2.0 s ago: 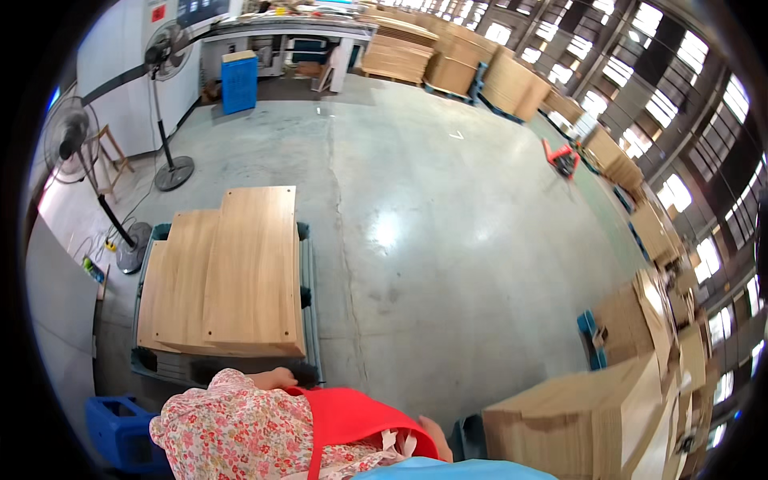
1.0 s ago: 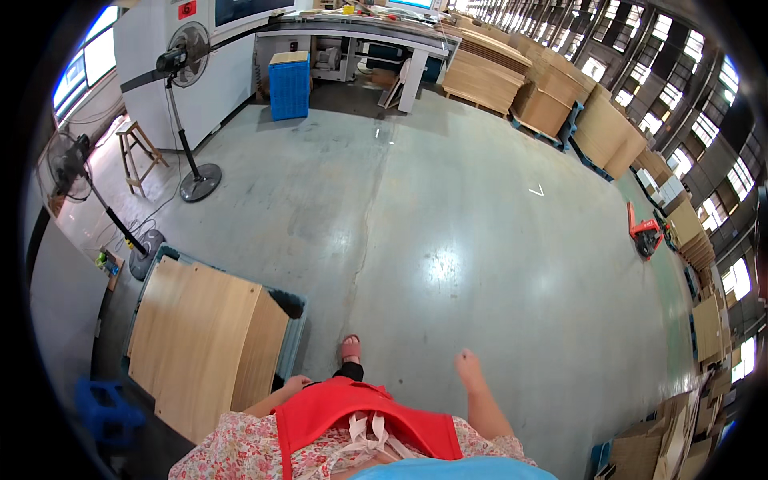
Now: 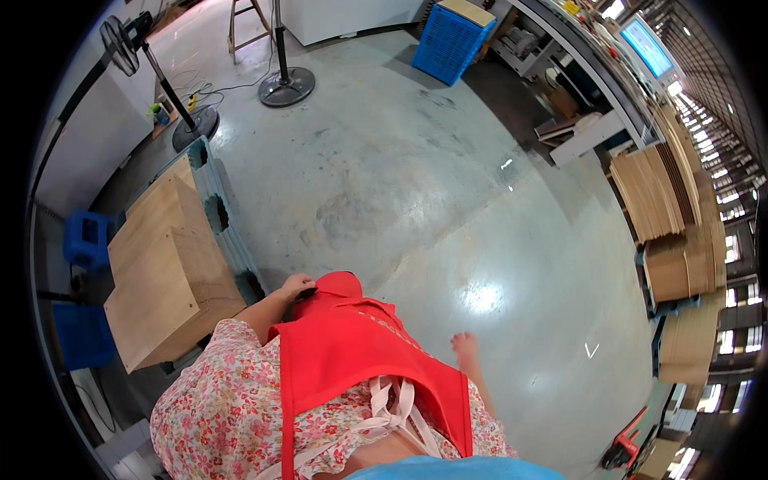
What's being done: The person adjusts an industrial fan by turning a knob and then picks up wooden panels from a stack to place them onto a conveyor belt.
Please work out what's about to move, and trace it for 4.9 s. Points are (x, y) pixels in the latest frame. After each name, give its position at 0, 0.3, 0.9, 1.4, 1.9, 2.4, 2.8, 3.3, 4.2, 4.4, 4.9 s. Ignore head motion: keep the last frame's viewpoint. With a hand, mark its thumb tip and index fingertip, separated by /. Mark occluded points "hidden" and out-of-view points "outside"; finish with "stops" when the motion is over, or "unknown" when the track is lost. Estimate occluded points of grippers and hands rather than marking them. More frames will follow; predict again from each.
large black pedestal fan: (282, 54) (282, 54) (282, 54) (282, 54) (282, 54) (282, 54) (238, 9) (218, 39) (223, 63) (212, 66) (195, 109)
left hand: (314, 286)/(310, 287) (318, 258)/(311, 263) (359, 144)/(355, 148) (381, 114)/(376, 121) (362, 30)/(352, 26) outside outside outside outside outside outside
right hand: (451, 339)/(452, 338) (455, 224)/(457, 222) (481, 212)/(482, 218) (464, 90)/(464, 92) (441, 56)/(441, 60) (400, 13)/(399, 15) outside outside outside outside outside

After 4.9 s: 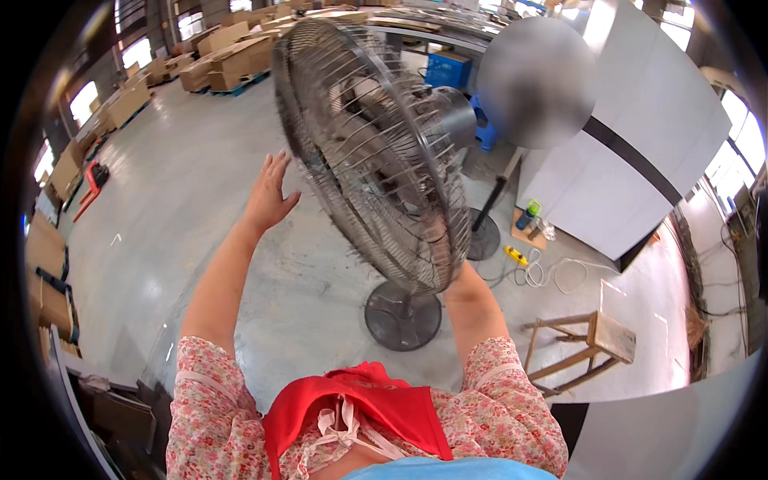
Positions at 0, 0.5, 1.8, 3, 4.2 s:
large black pedestal fan: (390, 156) (376, 125) (358, 113) (359, 118) (356, 106)
left hand: (292, 192)/(284, 162) (406, 211)/(396, 144) (280, 148)/(253, 110) (326, 106)/(315, 89) (272, 288)/(271, 290)
right hand: (422, 196)/(430, 187) (410, 173)/(422, 167) (362, 196)/(368, 196) (352, 209)/(360, 205) (389, 74)/(392, 73)

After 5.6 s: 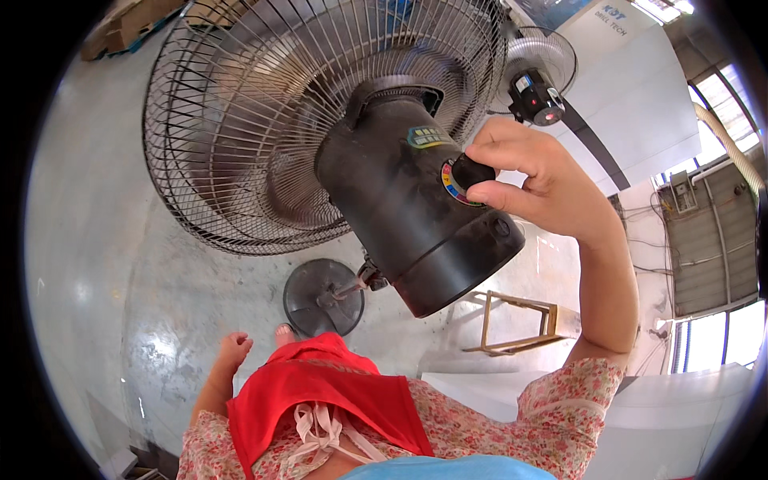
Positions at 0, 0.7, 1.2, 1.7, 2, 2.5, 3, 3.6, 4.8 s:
large black pedestal fan: (372, 162) (372, 162) (372, 162) (355, 128) (364, 120) (371, 103) (364, 153) (327, 169) (309, 162)
left hand: (250, 342)/(245, 337) (238, 296)/(223, 283) (286, 290)/(260, 271) (265, 358)/(258, 353) (254, 359)/(248, 354) (234, 354)/(228, 349) (256, 351)/(248, 343) (316, 336)/(302, 312) (259, 370)/(250, 366)
right hand: (473, 203)/(472, 167) (472, 267)/(496, 227) (489, 243)/(512, 219) (347, 282)/(344, 254) (338, 257)/(341, 252) (330, 232)/(332, 242) (312, 279)/(315, 277) (296, 299)/(294, 285) (292, 279)/(291, 275)

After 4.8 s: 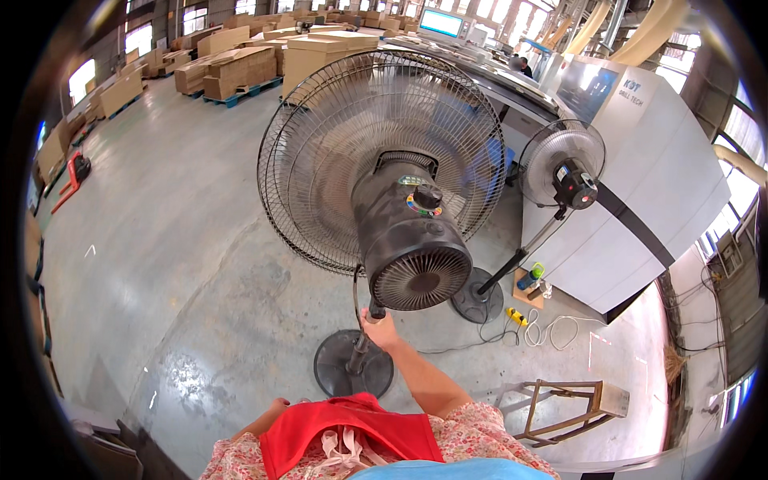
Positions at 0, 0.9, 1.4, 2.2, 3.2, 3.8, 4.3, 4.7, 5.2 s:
large black pedestal fan: (398, 206) (394, 198) (394, 198) (396, 201) (407, 205) (418, 205) stops
left hand: (297, 405)/(288, 401) (246, 405)/(242, 403) (207, 334)/(205, 329) (277, 265)/(276, 243) (268, 294)/(268, 277) (214, 323)/(212, 327) (198, 218)/(196, 217) (197, 185)/(197, 180) (222, 122)/(224, 115)
right hand: (360, 316)/(360, 314) (403, 396)/(408, 396) (490, 268)/(512, 238) (450, 270)/(460, 243) (458, 276)/(469, 247) (421, 337)/(416, 339) (279, 202)/(268, 200) (260, 119)/(249, 115) (247, 107)/(243, 106)

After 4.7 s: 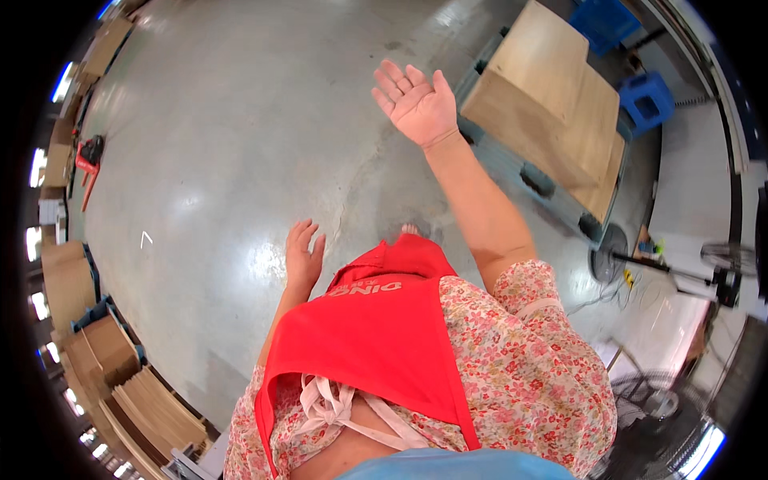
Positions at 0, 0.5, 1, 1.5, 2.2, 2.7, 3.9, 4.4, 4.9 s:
left hand: (319, 236)/(313, 221) (305, 64)/(299, 43) outside outside outside outside (656, 9)/(657, 6) (658, 11)/(655, 4) (652, 11)/(650, 2)
right hand: (438, 73)/(403, 63) (340, 0)/(330, 2) outside outside outside outside (658, 55)/(658, 57) (681, 53)/(680, 54) (686, 46)/(689, 48)

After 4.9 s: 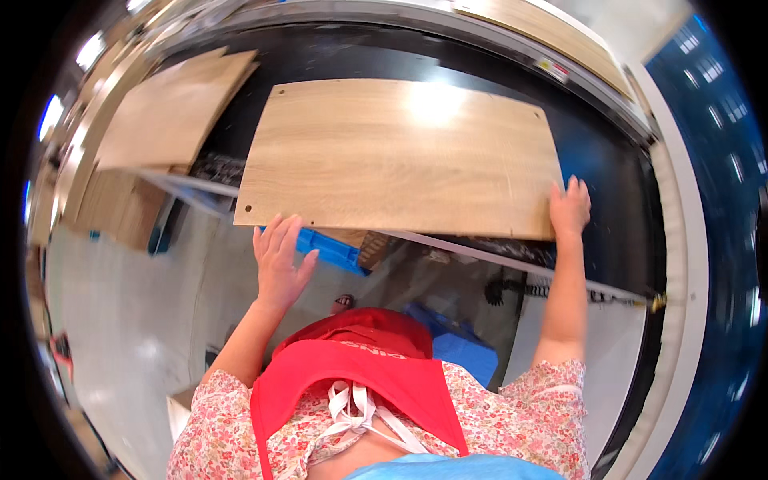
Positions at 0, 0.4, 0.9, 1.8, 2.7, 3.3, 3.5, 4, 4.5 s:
light wooden panel with drilled holes: (402, 156) (339, 218) (315, 265) (280, 374) (318, 394) (258, 387) (251, 393) (258, 383) (279, 397)
left hand: (314, 255)/(292, 218) (302, 296)/(314, 279) (298, 339)/(307, 321) (243, 394)/(250, 388) (295, 427)/(300, 421) (308, 409)/(308, 396) (306, 402)/(304, 390) (303, 398)/(301, 386) (298, 433)/(299, 420)
right hand: (553, 188)/(568, 181) (521, 214)/(532, 200) (505, 276)/(520, 256) (382, 327)/(393, 329) (371, 303)/(387, 293) (203, 337)/(224, 319) (175, 357)/(194, 332) (192, 322)/(214, 294) (243, 259)/(258, 264)

